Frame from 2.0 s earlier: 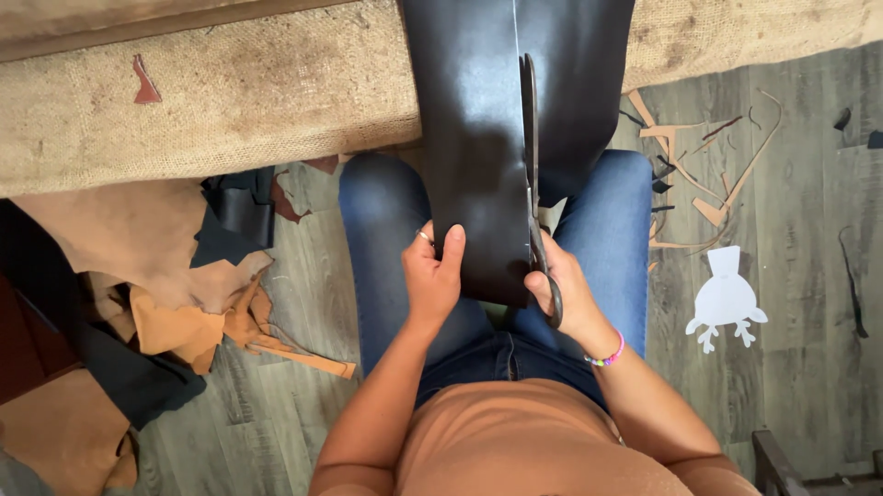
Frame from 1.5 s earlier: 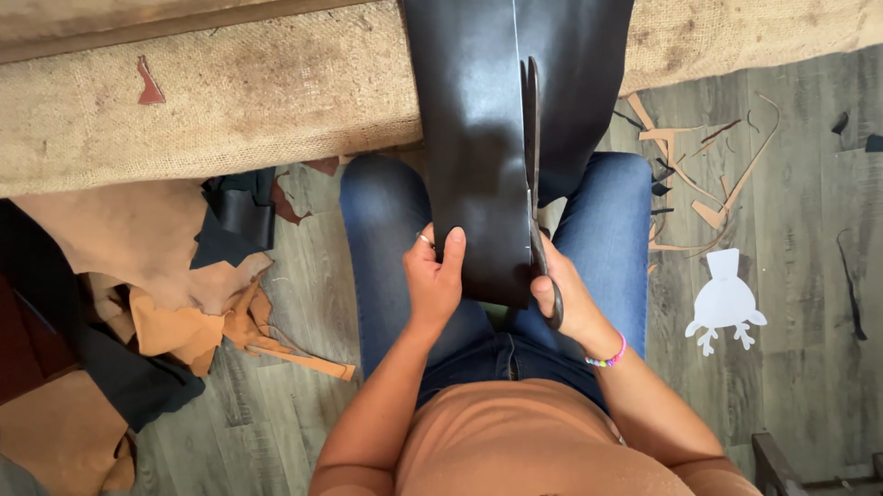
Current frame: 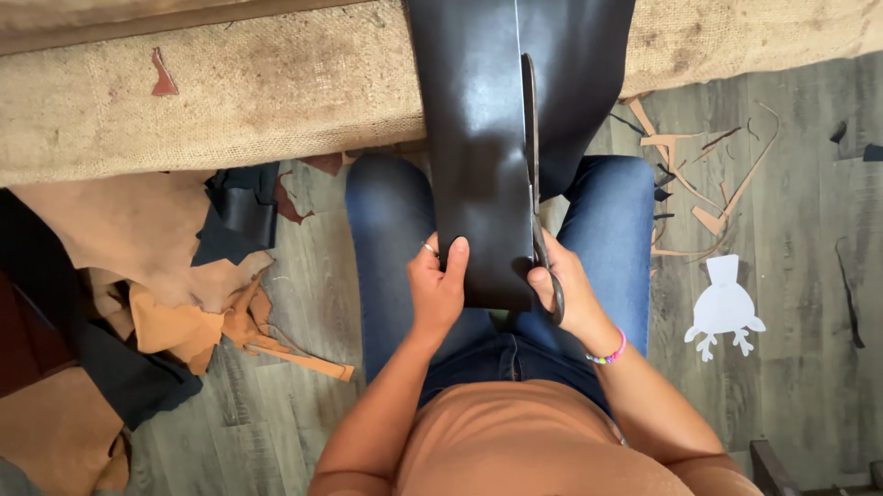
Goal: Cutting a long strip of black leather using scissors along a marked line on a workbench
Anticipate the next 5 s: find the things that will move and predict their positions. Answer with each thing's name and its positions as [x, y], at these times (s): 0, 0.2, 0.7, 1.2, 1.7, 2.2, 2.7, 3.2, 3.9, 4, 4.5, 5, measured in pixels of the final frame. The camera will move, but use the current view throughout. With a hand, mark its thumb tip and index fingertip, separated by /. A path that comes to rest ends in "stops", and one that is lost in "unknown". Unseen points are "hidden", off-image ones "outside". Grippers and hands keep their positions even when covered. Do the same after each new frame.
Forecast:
large metal scissors: [535, 204] [535, 204] [539, 219] [531, 227] [532, 210] [533, 212] [531, 214] [534, 196] [534, 198] [535, 199] [524, 206] [523, 209]
left hand: [459, 239]/[462, 256] [459, 240]/[461, 258] [470, 219]/[473, 208] [462, 197]/[463, 193] [451, 207]/[456, 212] [451, 206]/[458, 213] [453, 206]/[461, 212] [455, 212]/[462, 217] [456, 215]/[464, 219] [454, 217]/[462, 220] [443, 239]/[451, 241] [445, 238]/[453, 241]
right hand: [530, 263]/[509, 232] [526, 267]/[509, 239] [533, 282]/[514, 242] [517, 301]/[508, 277] [532, 279]/[506, 215] [529, 281]/[504, 230] [520, 283]/[507, 245] [530, 266]/[506, 224] [519, 268]/[513, 244] [523, 269]/[514, 243] [516, 266]/[494, 224] [507, 272]/[501, 249]

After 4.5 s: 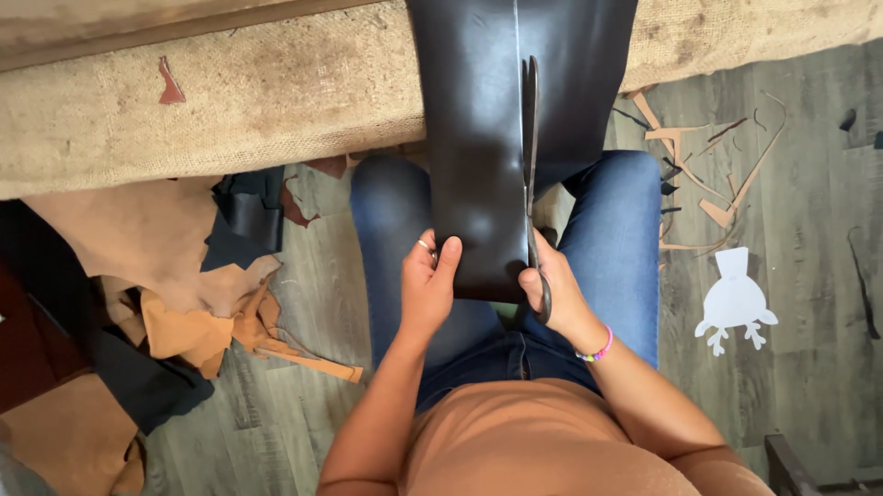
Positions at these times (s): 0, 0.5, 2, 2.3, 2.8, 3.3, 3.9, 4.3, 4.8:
large metal scissors: [530, 204] [530, 206] [519, 201] [521, 201] [523, 202] [521, 216] [526, 212] [525, 209] [523, 224]
left hand: [450, 239]/[458, 241] [452, 238]/[460, 241] [450, 256]/[459, 257] [450, 255]/[459, 257] [448, 255]/[456, 258] [453, 218]/[447, 213] [469, 165]/[462, 185] [469, 162]/[461, 185] [473, 151]/[456, 168]
right hand: [524, 264]/[501, 222] [515, 270]/[508, 247] [519, 267]/[494, 208] [520, 266]/[497, 217] [512, 268]/[502, 241] [497, 267]/[497, 253] [529, 270]/[498, 205] [520, 270]/[493, 221] [517, 288]/[501, 248]

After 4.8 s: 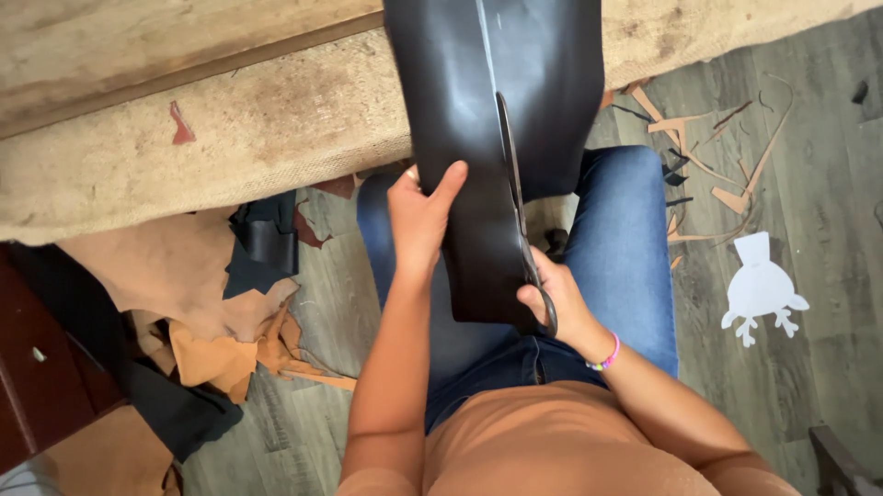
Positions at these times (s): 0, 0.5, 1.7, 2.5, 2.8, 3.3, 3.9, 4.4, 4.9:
left hand: [466, 161]/[452, 178] [468, 173]/[454, 189] [477, 177]/[463, 188] [477, 179]/[464, 188] [478, 188]/[464, 193] [476, 196]/[463, 205] [477, 201]/[465, 208] [479, 214]/[466, 219] [479, 215]/[467, 221]
right hand: [520, 290]/[504, 252] [521, 287]/[494, 244] [520, 270]/[496, 225] [511, 278]/[503, 249] [515, 283]/[502, 246] [511, 279]/[491, 233] [508, 287]/[502, 256] [511, 278]/[494, 237] [514, 283]/[506, 254]

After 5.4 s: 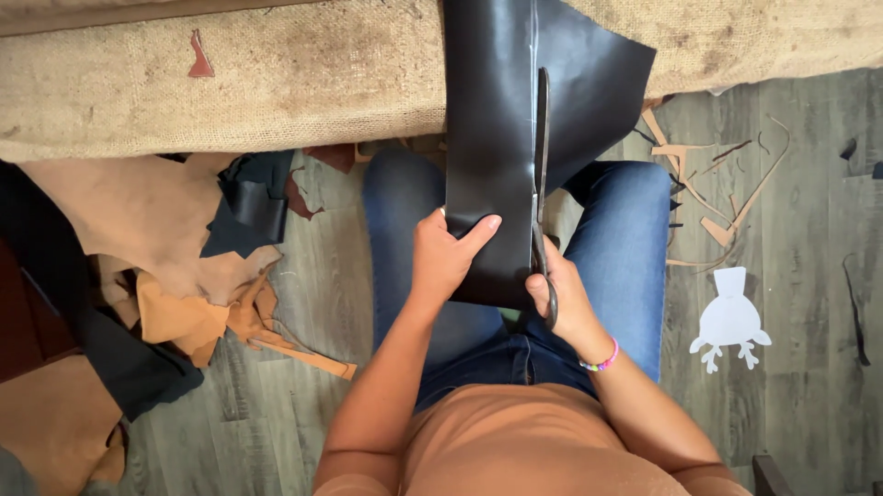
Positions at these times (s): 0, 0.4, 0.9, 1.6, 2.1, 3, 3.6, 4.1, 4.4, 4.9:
large metal scissors: [539, 211] [540, 212] [540, 212] [537, 217] [539, 222] [549, 203] [560, 184] [559, 180] [551, 203] [555, 196]
black leather sheet: [519, 135] [517, 136] [516, 136] [516, 140] [518, 141] [529, 119] [536, 110] stops
left hand: [499, 217]/[477, 226] [496, 213]/[480, 225] [489, 206]/[479, 199] [484, 214]/[473, 201] [481, 211]/[472, 199] [485, 192]/[479, 194] [513, 127]/[503, 138] [515, 128]/[505, 141] [515, 117]/[505, 132] [512, 111]/[500, 124]
right hand: [531, 271]/[513, 238] [532, 274]/[514, 235] [528, 271]/[513, 240] [533, 276]/[507, 243] [547, 285]/[514, 230] [549, 275]/[526, 214] [570, 249]/[530, 185] [564, 252]/[525, 196] [565, 280]/[530, 219] [555, 277]/[536, 249]

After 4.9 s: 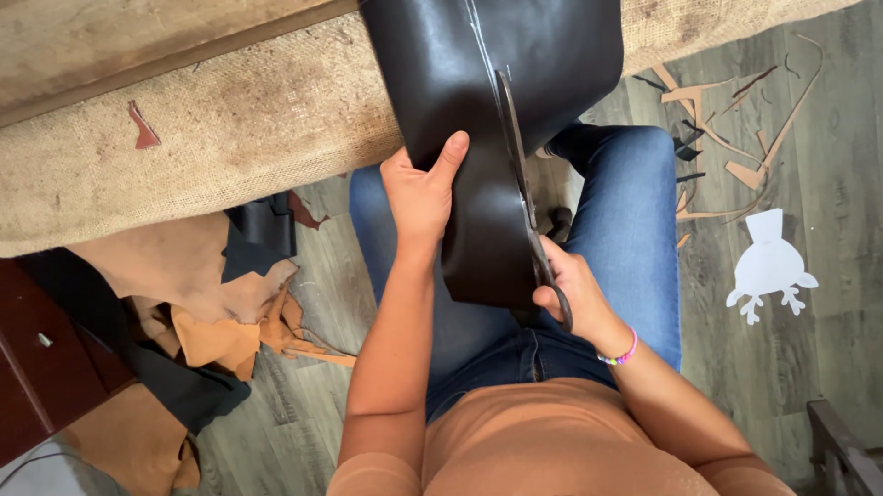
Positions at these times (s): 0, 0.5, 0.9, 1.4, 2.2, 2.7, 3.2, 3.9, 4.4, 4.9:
black leather sheet: [490, 121] [490, 122] [493, 128] [494, 131] [493, 131] [491, 133] [492, 134] [482, 139] stops
left hand: [467, 128]/[457, 142] [465, 127]/[455, 140] [494, 180]/[474, 170] [491, 186]/[473, 176] [492, 190]/[474, 182] [490, 189]/[473, 184] [492, 204]/[475, 187] [486, 208]/[468, 193] [486, 207]/[468, 191] [490, 223]/[472, 208]
right hand: [535, 302]/[519, 263] [530, 303]/[525, 272] [546, 301]/[503, 224] [545, 305]/[508, 226] [534, 312]/[514, 270] [524, 309]/[516, 272] [527, 297]/[503, 237] [520, 297]/[500, 248] [510, 301]/[512, 270] [519, 297]/[498, 238]

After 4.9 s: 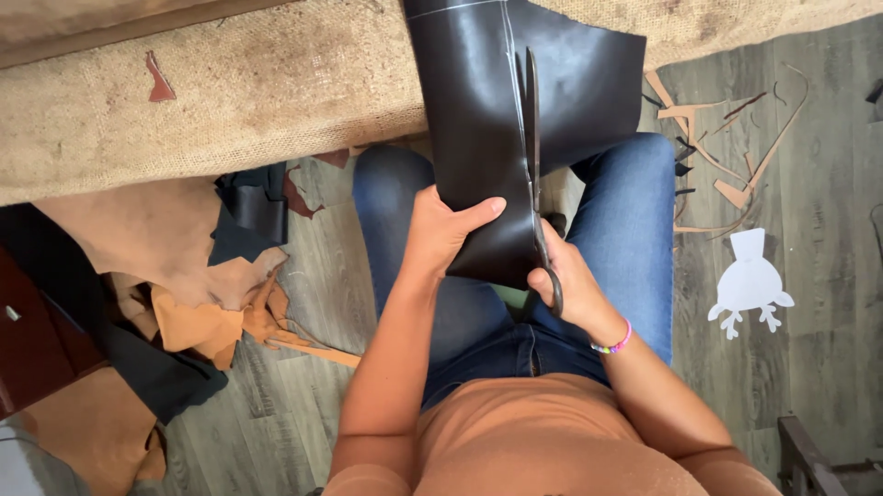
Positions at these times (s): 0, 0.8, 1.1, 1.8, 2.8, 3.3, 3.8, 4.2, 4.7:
black leather sheet: [506, 124] [501, 128] [498, 130] [497, 133] [497, 141] [498, 153] [496, 155] [497, 158] [494, 167]
left hand: [505, 204]/[487, 188] [501, 204]/[482, 187] [498, 206]/[479, 189] [494, 211]/[476, 192] [497, 224]/[480, 203] [496, 241]/[481, 218] [498, 243]/[482, 218] [495, 250]/[481, 223] [495, 262]/[483, 234]
right hand: [532, 276]/[510, 222] [527, 282]/[511, 243] [519, 286]/[513, 256] [515, 277]/[506, 244] [511, 278]/[508, 245] [512, 269]/[498, 234] [502, 271]/[504, 246] [507, 268]/[499, 242] [509, 270]/[499, 236]

